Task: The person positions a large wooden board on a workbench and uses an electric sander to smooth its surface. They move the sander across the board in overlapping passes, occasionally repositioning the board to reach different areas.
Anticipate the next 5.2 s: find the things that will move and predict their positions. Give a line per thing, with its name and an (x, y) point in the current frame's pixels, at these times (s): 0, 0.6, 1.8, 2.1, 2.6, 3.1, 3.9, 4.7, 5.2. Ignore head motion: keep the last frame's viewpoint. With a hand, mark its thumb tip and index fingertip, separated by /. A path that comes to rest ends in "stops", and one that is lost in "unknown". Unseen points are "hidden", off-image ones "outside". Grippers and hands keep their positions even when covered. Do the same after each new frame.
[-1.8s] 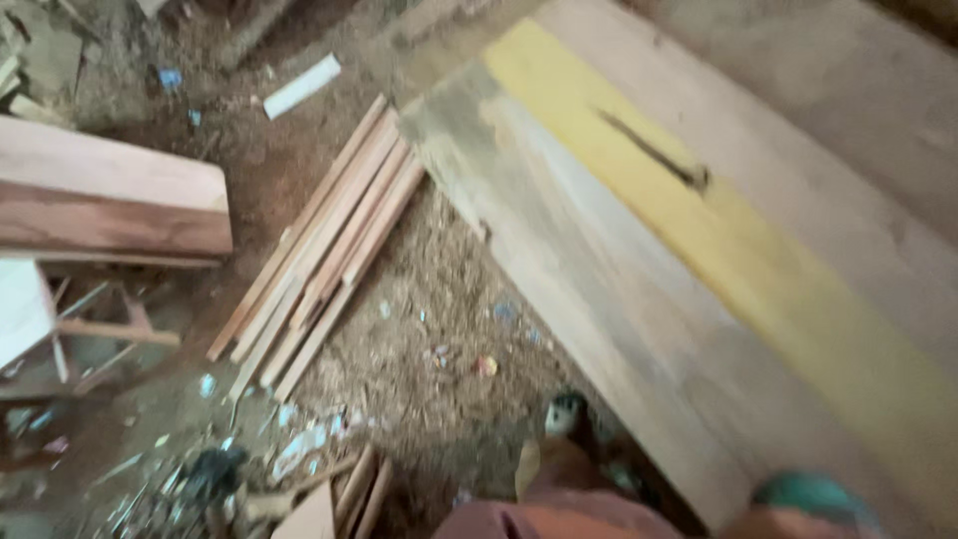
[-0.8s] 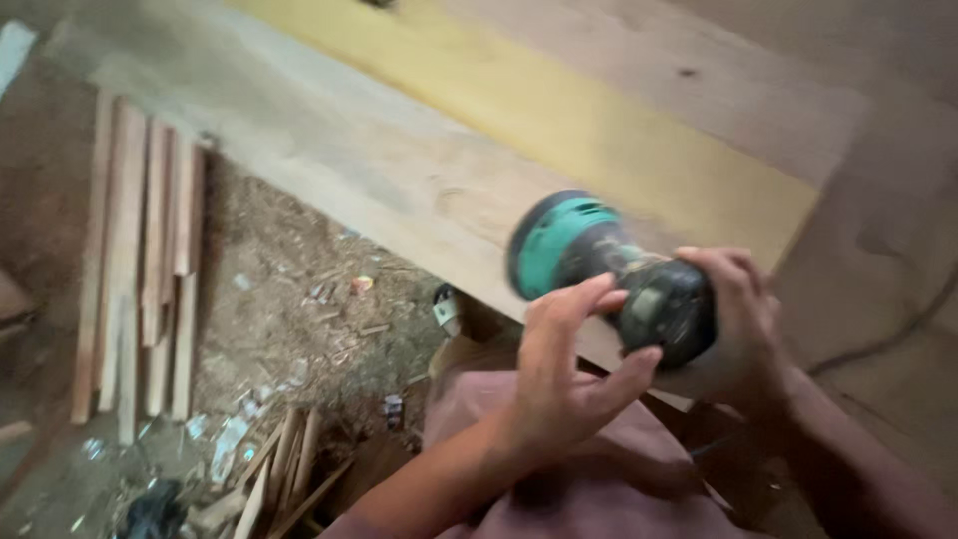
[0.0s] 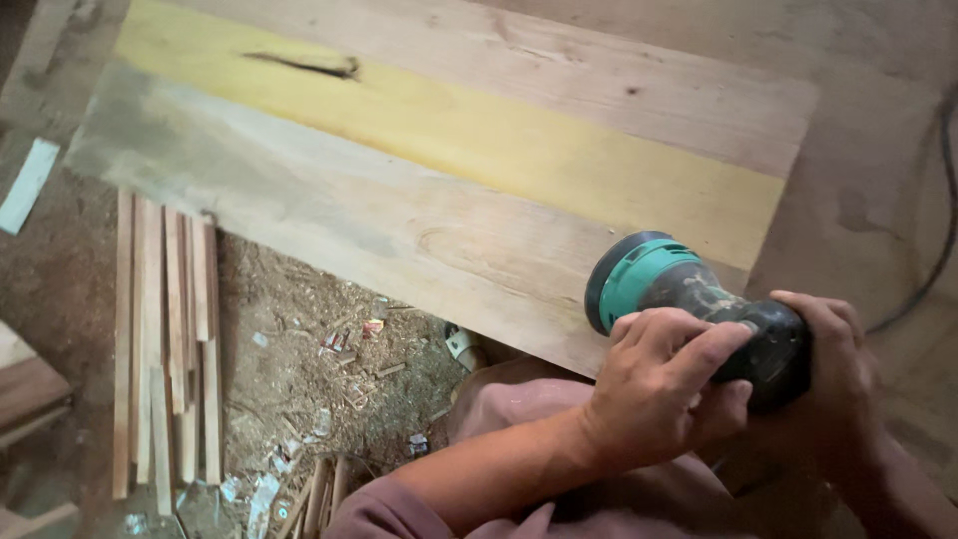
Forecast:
teal and black orbital sander with red dust bag: (695, 311) (781, 261) (760, 219) (758, 219) (646, 192) (682, 224) (580, 182) (655, 199) (730, 237)
left hand: (742, 392)/(735, 338) (596, 308)/(578, 264) (494, 295)/(467, 261) unknown
right hand: (732, 370)/(787, 297) (782, 304)/(845, 230) (763, 241)/(824, 181) (761, 243)/(822, 185) (638, 209)/(676, 139) (677, 256)/(717, 188) (565, 208)/(625, 150) (631, 212)/(711, 174) (703, 245)/(808, 223)

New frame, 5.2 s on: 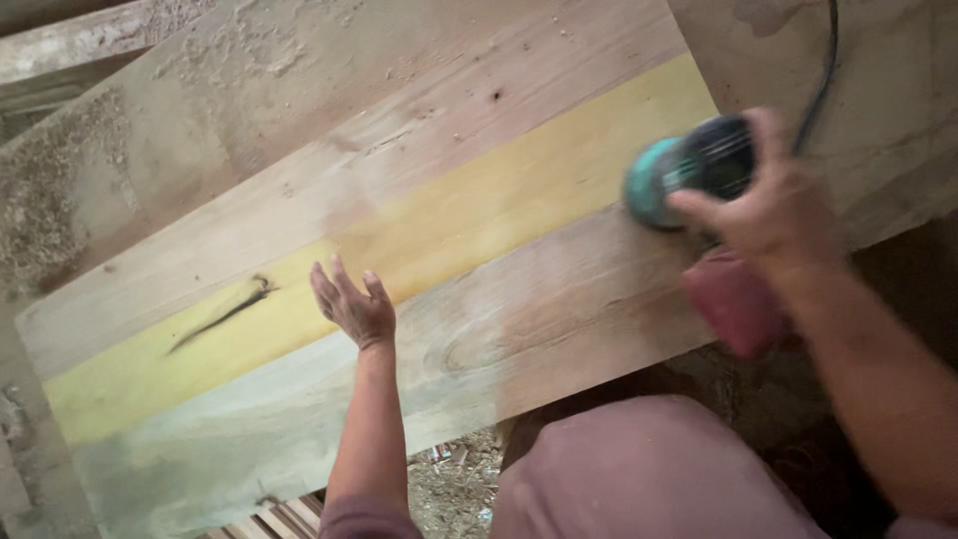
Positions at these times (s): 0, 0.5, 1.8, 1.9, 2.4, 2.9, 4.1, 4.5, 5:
teal and black orbital sander with red dust bag: (698, 174) (673, 101) (705, 27) (656, 42) (443, 100) outside (688, 14) (450, 125) (580, 105)
left hand: (371, 275)/(336, 257) (378, 270)/(331, 256) (375, 280)/(341, 262) (374, 280)/(339, 262) (364, 279)/(331, 261) (379, 285)/(344, 266) (379, 285)/(343, 265) (361, 282)/(318, 273) (364, 276)/(320, 267)
right hand: (682, 199)/(752, 112) (664, 119)/(723, 39) (704, 23)/outside (653, 46)/outside (437, 144)/(457, 48) outside (692, 16)/outside (441, 166)/(467, 67) (580, 125)/(614, 49)

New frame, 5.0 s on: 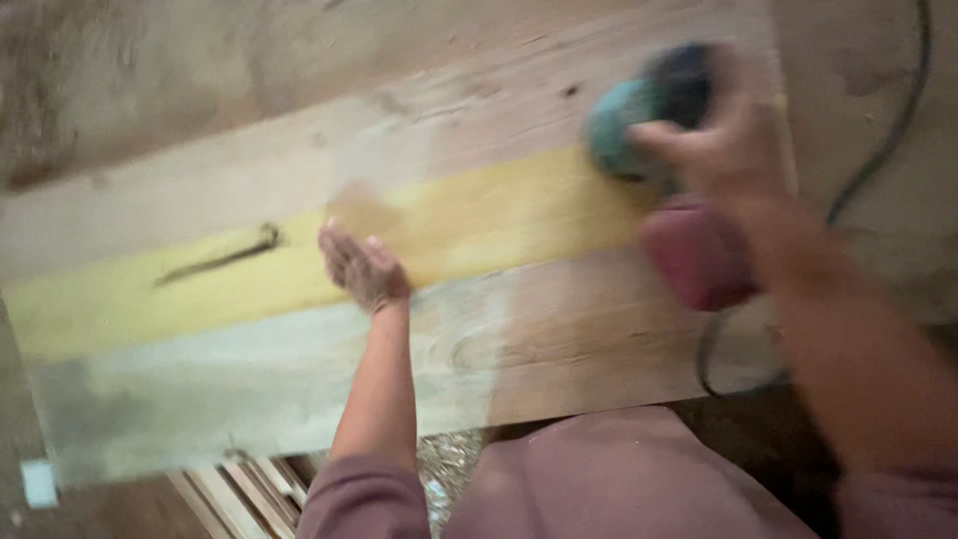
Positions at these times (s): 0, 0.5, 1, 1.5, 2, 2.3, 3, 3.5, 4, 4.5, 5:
teal and black orbital sander with red dust bag: (653, 117) (691, 139) (394, 261) (737, 189) (688, 203) (489, 238) (365, 285) (436, 278) (379, 279) (354, 296) (305, 291)
left hand: (372, 238)/(328, 220) (389, 242)/(344, 220) (367, 414)/(327, 411) (346, 420)/(351, 418) (363, 410)/(371, 408) (386, 403)/(392, 397) (511, 422)/(521, 421) (672, 404)/(665, 403) (596, 428)/(595, 418) (412, 442)/(417, 431) (369, 443)/(368, 434)
right hand: (648, 139)/(706, 66) (680, 154)/(718, 96) (398, 305)/(401, 212) (739, 215)/(802, 140) (695, 220)/(746, 160) (497, 257)/(493, 184) (373, 313)/(348, 243) (405, 330)/(383, 252) (384, 310)/(364, 232) (368, 313)/(332, 254) (320, 306)/(273, 241)

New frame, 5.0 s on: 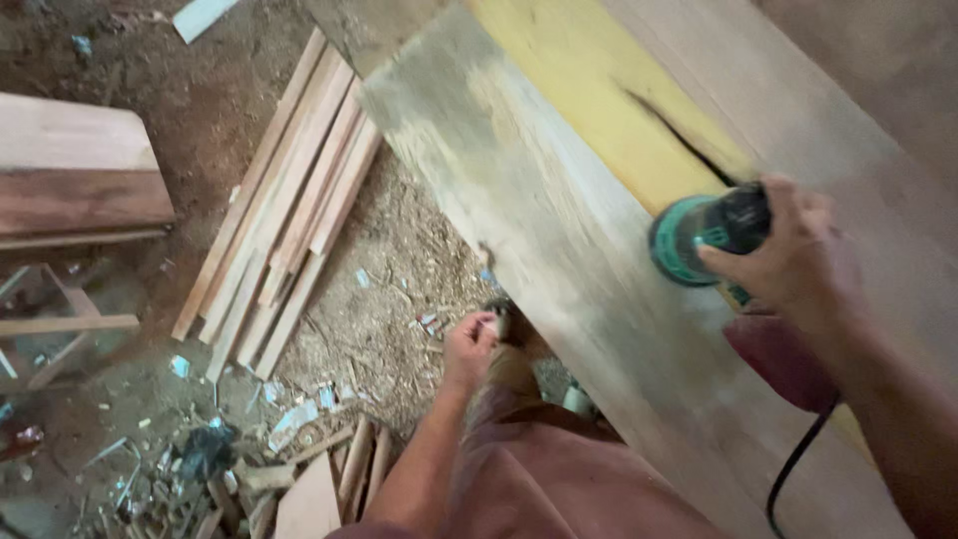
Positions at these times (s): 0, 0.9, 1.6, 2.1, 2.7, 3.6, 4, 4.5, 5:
teal and black orbital sander with red dust bag: (713, 234) (524, 19) (564, 47) (453, 30) (391, 53) (546, 198) (612, 279) (493, 210) (412, 88)
left hand: (489, 324)/(493, 317) (390, 136)/(392, 131) (382, 125)/(386, 127) (385, 187)/(392, 181) (410, 297)/(417, 295) (444, 336)/(449, 334) (451, 359)/(455, 357) (432, 350)/(439, 349) (391, 354)/(398, 352)
right hand: (705, 257)/(766, 182) (519, 47)/outside (564, 64)/outside (445, 48)/outside (389, 83)/outside (540, 231)/(573, 148) (617, 323)/(658, 230) (497, 244)/(521, 157) (418, 116)/(421, 24)

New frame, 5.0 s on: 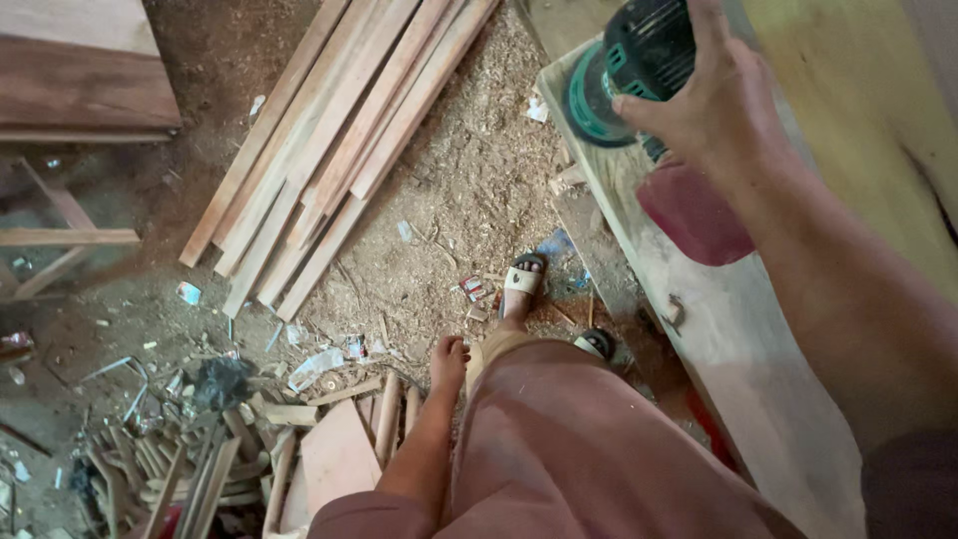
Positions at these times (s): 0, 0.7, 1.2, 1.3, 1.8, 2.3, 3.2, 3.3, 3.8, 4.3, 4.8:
teal and black orbital sander with red dust bag: (632, 78) (786, 380) (891, 525) (894, 512) (804, 328) (953, 360) outside outside outside outside (957, 55)
left hand: (463, 335)/(467, 332) (553, 286)/(548, 273) (643, 244)/(653, 191) (646, 219)/(659, 164) (680, 76)/(713, 23) (695, 58)/(732, 1) (708, 79)/(744, 11) (706, 77)/(744, 9) (719, 71)/outside (717, 90)/(766, 32) (651, 15)/outside
right hand: (625, 115)/outside (766, 423)/(861, 357) outside outside/(894, 529) (756, 350)/(877, 327) (912, 358)/outside outside outside outside outside (896, 66)/outside

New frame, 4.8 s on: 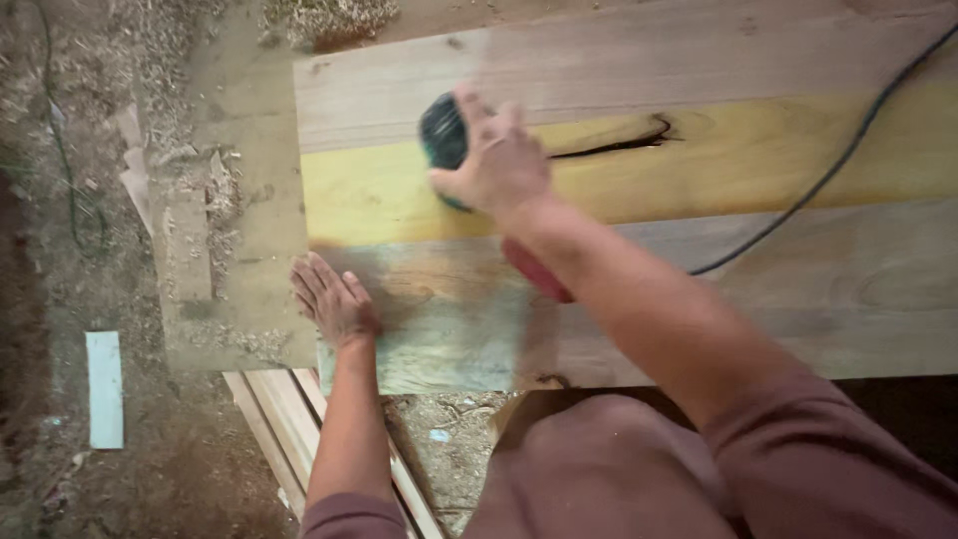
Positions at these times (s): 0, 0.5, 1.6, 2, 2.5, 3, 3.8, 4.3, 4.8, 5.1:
teal and black orbital sander with red dust bag: (449, 147) (564, 139) (821, 120) (671, 115) (427, 159) (311, 193) (321, 87) (348, 64) (345, 52) (323, 79)
left hand: (349, 271)/(308, 251) (348, 266)/(307, 244) (580, 194)/(572, 154) (442, 234)/(414, 192) (348, 280)/(308, 275) (332, 294)/(295, 289) (367, 273)/(324, 271) (371, 274)/(332, 269) (373, 272)/(339, 265) (364, 274)/(336, 265)
right hand: (439, 182)/(463, 91) (550, 154)/(590, 66) (818, 119)/(870, 67) (670, 123)/(725, 42) (427, 174)/(426, 88) (314, 216)/(285, 128) (311, 81)/(302, 18) (336, 53)/outside (321, 40)/outside (302, 75)/outside

